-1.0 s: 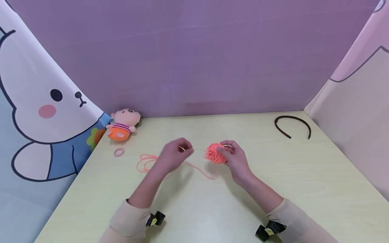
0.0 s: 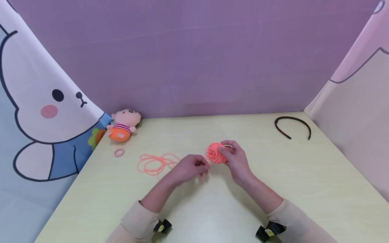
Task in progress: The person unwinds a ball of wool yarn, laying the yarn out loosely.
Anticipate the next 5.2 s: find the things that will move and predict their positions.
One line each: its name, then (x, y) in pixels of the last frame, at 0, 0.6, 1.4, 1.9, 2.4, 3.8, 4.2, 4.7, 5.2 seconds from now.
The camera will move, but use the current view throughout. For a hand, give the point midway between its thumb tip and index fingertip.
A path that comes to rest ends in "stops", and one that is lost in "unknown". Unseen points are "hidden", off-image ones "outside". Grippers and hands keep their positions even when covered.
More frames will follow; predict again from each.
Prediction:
coral pink yarn ball: (216, 153) (216, 154) (216, 154) (217, 154) (216, 154) (208, 162) (208, 164) (208, 166) (211, 159)
left hand: (208, 168) (187, 146) (167, 134) (152, 131) (138, 126) (199, 152) (202, 159) (195, 151) (189, 146)
right hand: (219, 146) (217, 147) (218, 147) (218, 147) (219, 147) (207, 154) (206, 157) (206, 157) (210, 152)

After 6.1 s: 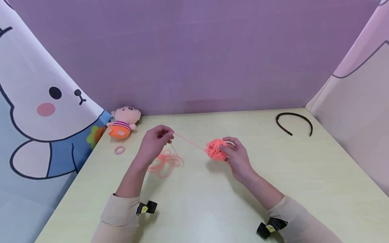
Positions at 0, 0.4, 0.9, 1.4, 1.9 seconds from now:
left hand: (172, 133) (160, 128) (149, 124) (139, 122) (130, 123)

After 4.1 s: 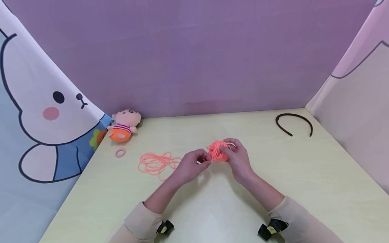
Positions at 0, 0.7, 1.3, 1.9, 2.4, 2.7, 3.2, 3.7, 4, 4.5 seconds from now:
coral pink yarn ball: (218, 151) (218, 151) (217, 151) (217, 153) (217, 153) (218, 152) (217, 152) (216, 153) (214, 156) (212, 159)
left hand: (210, 162) (198, 156) (185, 146) (170, 136) (157, 129) (145, 126) (136, 126) (168, 135) (192, 145) (204, 155)
right hand: (221, 144) (221, 144) (221, 144) (219, 146) (219, 145) (220, 145) (220, 145) (217, 147) (215, 149) (211, 151)

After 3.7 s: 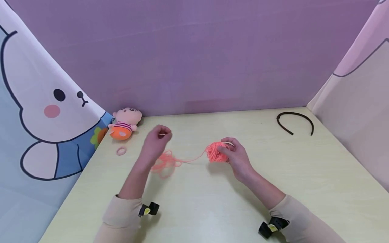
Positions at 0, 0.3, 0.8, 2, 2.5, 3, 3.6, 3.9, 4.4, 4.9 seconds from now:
left hand: (169, 133) (193, 143) (205, 153) (170, 130) (154, 125) (143, 123) (140, 123) (167, 133) (203, 156) (200, 156)

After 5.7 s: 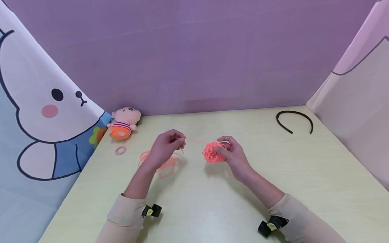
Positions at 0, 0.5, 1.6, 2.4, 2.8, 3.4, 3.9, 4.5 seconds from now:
left hand: (184, 139) (178, 135) (151, 124) (132, 119) (125, 117) (120, 113) (126, 115) (184, 136)

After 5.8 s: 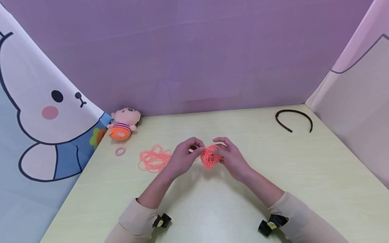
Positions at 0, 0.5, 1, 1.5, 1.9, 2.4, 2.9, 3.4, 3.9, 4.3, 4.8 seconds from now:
coral pink yarn ball: (211, 157) (214, 153) (213, 153) (212, 153) (214, 149) (217, 146) (216, 149) (215, 151) (217, 151) stops
left hand: (203, 149) (202, 148) (201, 147) (199, 146) (194, 143) (182, 137) (170, 131) (172, 130) (159, 125) (144, 120) (129, 121)
right hand: (212, 145) (217, 143) (215, 143) (213, 146) (218, 143) (222, 139) (221, 139) (215, 144) (218, 143) stops

